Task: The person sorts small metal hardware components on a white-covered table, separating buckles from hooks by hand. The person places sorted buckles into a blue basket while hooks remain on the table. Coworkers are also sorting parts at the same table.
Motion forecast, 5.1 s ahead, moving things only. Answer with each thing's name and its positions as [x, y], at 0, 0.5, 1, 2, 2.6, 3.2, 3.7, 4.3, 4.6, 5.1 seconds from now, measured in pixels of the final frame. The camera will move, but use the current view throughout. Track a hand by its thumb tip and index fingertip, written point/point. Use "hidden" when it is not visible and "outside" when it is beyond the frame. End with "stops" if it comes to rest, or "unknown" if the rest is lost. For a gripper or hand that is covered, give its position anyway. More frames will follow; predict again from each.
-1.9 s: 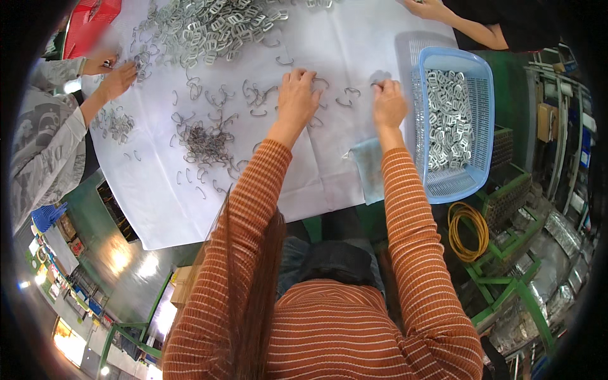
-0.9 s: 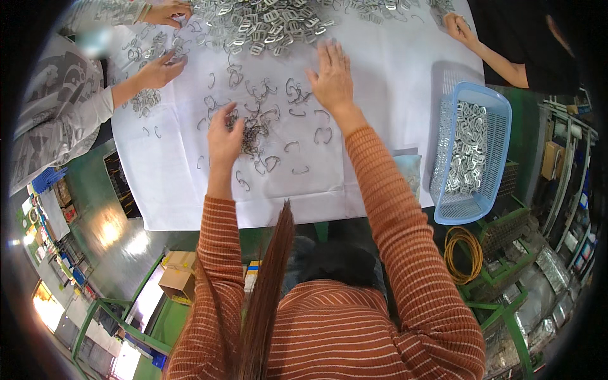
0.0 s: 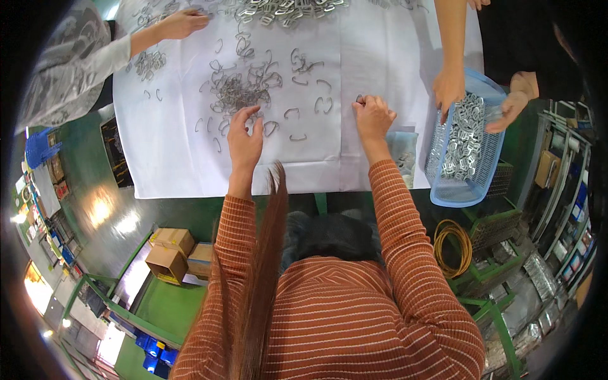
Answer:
pile of dark metal hooks: [237, 93] [237, 93] [237, 93] [237, 93] [243, 97] [217, 106] [175, 123] [150, 136] [145, 132] [116, 143]
left hand: [259, 121]/[258, 108] [246, 170]/[241, 158] [235, 160]/[233, 149] [332, 130]/[326, 131] [311, 145]/[311, 129] [240, 161]/[242, 143] [199, 134]/[171, 129] [241, 127]/[242, 108] [168, 126]/[161, 113] [124, 149]/[119, 143]
right hand: [354, 106]/[362, 102] [347, 100]/[352, 94] [352, 101]/[357, 100] [343, 104]/[346, 99] [246, 65]/[256, 39] [312, 84]/[325, 68] [155, 110]/[156, 88] [195, 82]/[202, 72] [239, 117]/[246, 115] [222, 130]/[230, 128]

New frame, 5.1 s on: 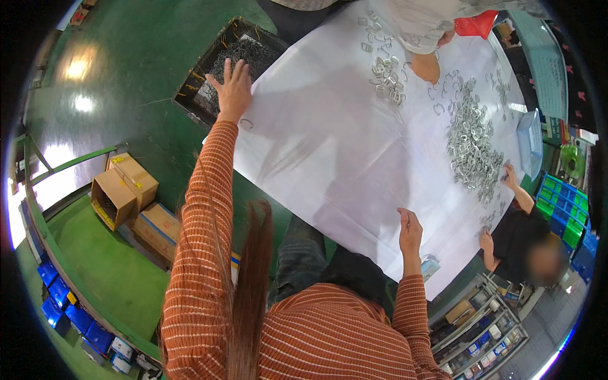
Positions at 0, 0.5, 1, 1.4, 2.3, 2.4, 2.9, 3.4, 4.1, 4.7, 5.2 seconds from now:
batch of silver buckles: hidden hidden [447, 152] [452, 156] [441, 181] stops
handful of silver buckles: hidden hidden hidden hidden hidden hidden [436, 222] [448, 242] [439, 226] [426, 216] [419, 225]
handful of silver buckles: hidden hidden hidden hidden hidden hidden hidden hidden [422, 198] [413, 208] [415, 218]
left hand: [246, 78]/[245, 64] [234, 118]/[230, 98] [435, 126]/[435, 119] [451, 155]/[452, 146] [417, 159]/[408, 155] [422, 171]/[419, 164] [434, 204]/[435, 197] [444, 205]/[441, 200] [422, 206]/[421, 198] [414, 211]/[413, 204] [417, 216]/[416, 211]
right hand: [405, 212]/[401, 210] [414, 226]/[411, 223] [441, 188]/[459, 189] [442, 165]/[460, 159] [439, 224]/[443, 221] [442, 217]/[447, 215] [437, 220]/[439, 222] [452, 244]/[452, 242] [437, 220]/[436, 221] [426, 214]/[428, 217] [417, 228]/[422, 223]

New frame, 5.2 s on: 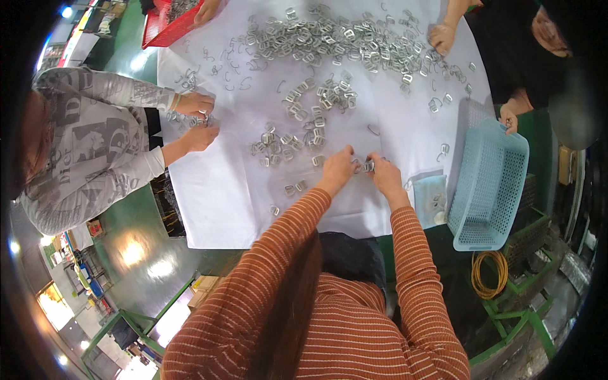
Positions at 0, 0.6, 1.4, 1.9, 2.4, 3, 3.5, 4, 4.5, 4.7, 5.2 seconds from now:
handful of silver buckles: [369, 166] [349, 138] [331, 99] [307, 105] [311, 110] [396, 134] [471, 165] [488, 180] stops
handful of silver buckles: [354, 165] [309, 155] [272, 127] [296, 116] [281, 125] [270, 132] [439, 154] hidden hidden hidden hidden
handful of silver buckles: hidden hidden hidden hidden hidden hidden hidden hidden [477, 168] [475, 177] [391, 133]
left hand: [356, 162]/[349, 158] [310, 143]/[318, 146] [276, 111]/[279, 118] [299, 119]/[293, 117] [283, 108]/[281, 118] [278, 131]/[269, 134] [446, 164]/[435, 157] [380, 127]/[379, 123] [380, 165]/[380, 155] [380, 165]/[380, 159] [351, 141]/[348, 136]
right hand: [369, 170]/[371, 160] [337, 125]/[336, 127] [318, 77]/[316, 84] [301, 107]/[305, 99] [308, 108]/[313, 100] [311, 116]/[315, 117] [473, 166]/[474, 169] [439, 151]/[445, 148] [470, 163]/[474, 163] [472, 171]/[476, 171] [394, 123]/[392, 118]

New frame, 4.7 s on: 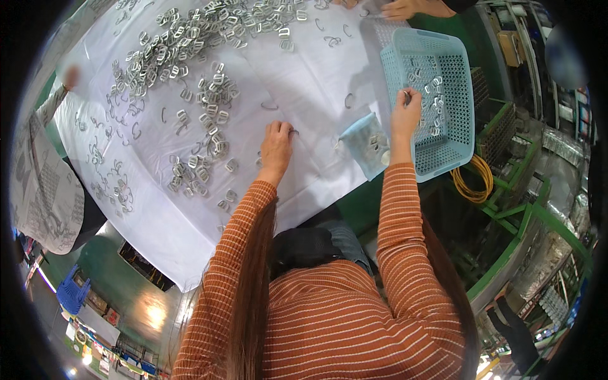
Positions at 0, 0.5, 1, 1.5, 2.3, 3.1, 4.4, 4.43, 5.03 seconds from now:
handful of silver buckles: [407, 98] [291, 96] [223, 87] [206, 77] [264, 76] [317, 76] [300, 92] [301, 94] [404, 76]
handful of silver buckles: hidden hidden hidden hidden [201, 120] [214, 114] [214, 141] [213, 142] hidden
left hand: [293, 134]/[291, 128] [249, 128]/[244, 125] [188, 137]/[188, 135] [186, 116]/[179, 120] [211, 117]/[205, 120] [226, 110]/[223, 113] [213, 124]/[218, 126] [209, 126]/[215, 128] [269, 104]/[264, 95]
right hand: [400, 93]/[405, 91] [283, 87]/[279, 82] [213, 97]/[222, 99] [190, 87]/[197, 83] [232, 77]/[236, 76] [296, 58]/[296, 59] [293, 81]/[284, 83] [294, 81]/[285, 83] [279, 85]/[280, 76]

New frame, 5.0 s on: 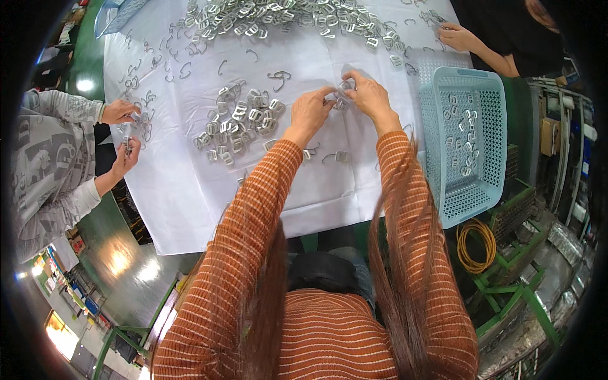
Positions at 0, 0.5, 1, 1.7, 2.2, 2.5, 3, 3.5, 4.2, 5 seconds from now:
handful of silver buckles: hidden hidden hidden [335, 157] [328, 159] [332, 141] [368, 125] [373, 123] hidden hidden
few silver buckles: [346, 87] [369, 93] [361, 99] [364, 109] [381, 107] [386, 118] [406, 120] [411, 122] hidden hidden
left hand: [334, 102]/[332, 92] [325, 102]/[321, 96] [322, 111]/[315, 107] [340, 157]/[332, 147] [334, 148]/[331, 148] [338, 124]/[341, 119] [382, 129]/[381, 126] [388, 124]/[382, 115] [344, 149]/[339, 135] [245, 108]/[237, 110]
right hand: [349, 89]/[353, 81] [357, 96]/[357, 95] [350, 106]/[357, 101] [352, 114]/[356, 114] [369, 112]/[368, 115] [375, 119]/[373, 123] [395, 121]/[393, 122] [416, 122]/[417, 121] [401, 127]/[403, 117] [285, 106]/[296, 102]

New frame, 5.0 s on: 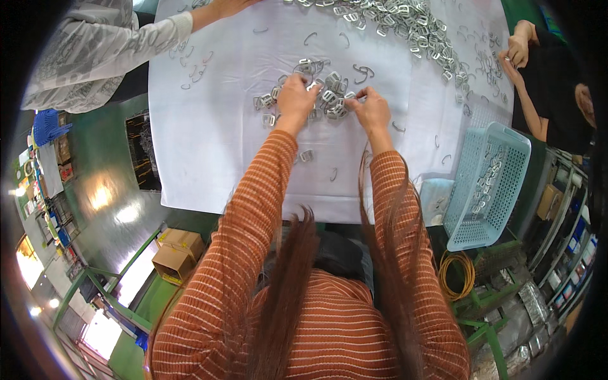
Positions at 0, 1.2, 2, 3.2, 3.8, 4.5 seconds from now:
handful of silver buckles: [310, 87] [243, 104] [251, 98] [277, 102] [240, 132] [281, 120]
handful of silver buckles: [351, 97] [317, 84] [297, 74] [334, 101] [307, 116] [351, 151]
left hand: [316, 86]/[306, 84] [242, 91]/[251, 89] [267, 93]/[261, 94] [283, 100]/[275, 100] [249, 112]/[254, 117] [292, 122]/[279, 122]
right hand: [354, 99]/[364, 100] [307, 87]/[316, 80] [293, 78]/[303, 72] [330, 104]/[335, 103] [302, 120]/[313, 112] [337, 157]/[347, 156]

